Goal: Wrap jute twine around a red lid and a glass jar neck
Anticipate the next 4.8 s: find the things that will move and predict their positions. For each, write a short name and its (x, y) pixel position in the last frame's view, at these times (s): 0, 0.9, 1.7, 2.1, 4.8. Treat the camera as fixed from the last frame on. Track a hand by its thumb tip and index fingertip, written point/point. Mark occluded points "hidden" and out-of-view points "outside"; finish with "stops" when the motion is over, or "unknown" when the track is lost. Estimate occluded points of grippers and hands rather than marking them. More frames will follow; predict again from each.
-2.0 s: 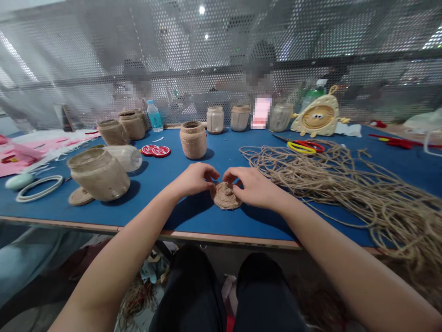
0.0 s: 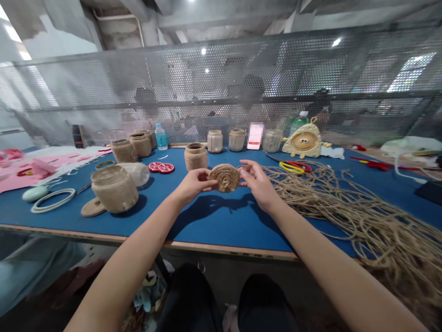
round jute-twine-covered lid with knob: (225, 178) (228, 182) (227, 185) (227, 201) (228, 205)
left hand: (220, 183)/(215, 179) (222, 186)/(216, 183) (223, 178)/(220, 185) (220, 192)/(211, 202) unknown
right hand: (241, 170)/(239, 163) (229, 183)/(231, 170) (228, 184)/(229, 175) (225, 194)/(226, 192) unknown

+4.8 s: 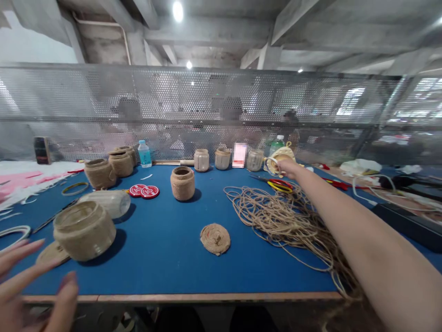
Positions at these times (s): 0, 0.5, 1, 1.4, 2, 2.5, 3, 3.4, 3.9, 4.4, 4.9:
thin white tape roll: hidden (236, 174) (238, 176) (235, 186) (234, 192) (234, 192) (218, 187) (202, 206) stops
small white piece of tape: hidden hidden hidden hidden hidden hidden hidden (223, 204) (219, 217) (220, 222) (219, 229)

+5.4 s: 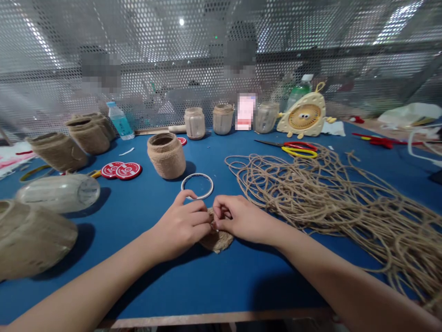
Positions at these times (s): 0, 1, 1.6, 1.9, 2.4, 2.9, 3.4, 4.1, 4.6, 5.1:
round jute-twine-covered lid with knob: (217, 233) (214, 229) (216, 227) (216, 228) (214, 228) stops
left hand: (212, 224)/(207, 230) (207, 219)/(199, 223) (208, 226)/(203, 230) (210, 228)/(208, 230) (207, 220)/(205, 225) (207, 219)/(204, 226) stops
right hand: (219, 224)/(219, 221) (210, 221)/(210, 228) (221, 225)/(224, 222) (219, 218)/(219, 224) (219, 218)/(217, 223) (213, 217)/(214, 223) stops

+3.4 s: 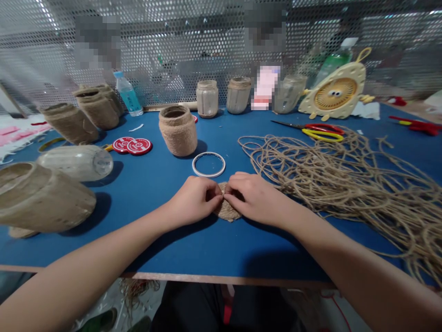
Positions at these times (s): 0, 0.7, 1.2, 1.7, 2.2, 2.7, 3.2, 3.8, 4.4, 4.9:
left hand: (220, 198)/(218, 205) (218, 199)/(218, 206) (219, 196)/(217, 205) (218, 196)/(217, 205) (217, 197)/(216, 204) (217, 197)/(216, 204) (217, 198)/(217, 205) (223, 212)/(215, 196) (208, 204)/(211, 192) (209, 205)/(212, 196)
right hand: (227, 194)/(230, 201) (230, 195)/(230, 202) (228, 194)/(228, 199) (229, 195)/(230, 201) (231, 193)/(231, 199) (229, 194)/(228, 199) (235, 184)/(235, 190) (228, 193)/(218, 195) (230, 197)/(225, 198) (234, 198)/(230, 205)

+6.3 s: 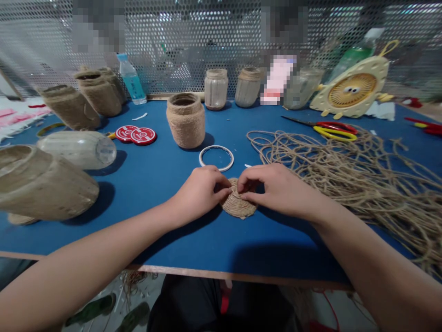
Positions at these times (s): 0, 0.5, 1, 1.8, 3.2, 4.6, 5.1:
round jute-twine-covered lid with knob: (239, 199) (239, 200) (239, 200) (240, 200) (238, 200) (240, 199) (241, 186)
left hand: (230, 190)/(231, 191) (234, 190)/(233, 193) (232, 190)/(230, 192) (235, 196)/(236, 196) (222, 203)/(221, 198) (226, 212)/(213, 203) (233, 198)/(218, 185)
right hand: (248, 193)/(242, 195) (249, 193)/(242, 196) (248, 193)/(242, 197) (244, 191)/(241, 195) (240, 194)/(236, 201) (246, 222)/(227, 177) (252, 204)/(231, 160)

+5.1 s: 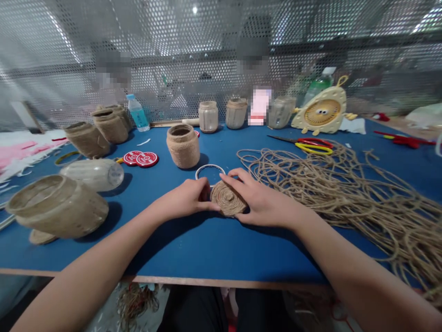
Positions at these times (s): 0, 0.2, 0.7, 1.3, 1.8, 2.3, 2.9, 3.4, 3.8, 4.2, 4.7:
round jute-twine-covered lid with knob: (228, 198) (226, 190) (227, 179) (173, 124) (182, 126) stops
left hand: (221, 209)/(210, 199) (220, 189)/(216, 189) (221, 182)/(216, 180) (167, 119)/(165, 124) (170, 106)/(172, 112) (180, 115)/(175, 110) (185, 132)/(184, 100) (182, 139)/(189, 110) (179, 138)/(192, 110) (171, 103)/(168, 73) (189, 138)/(187, 100)
right hand: (238, 214)/(218, 177) (235, 207)/(217, 171) (239, 181)/(230, 171) (243, 164)/(237, 161) (242, 167)/(238, 170) (242, 169)/(237, 172) (241, 171)/(236, 176) (241, 174)/(235, 178) (241, 175)/(235, 179) (240, 177)/(235, 182) (239, 179)/(236, 184)

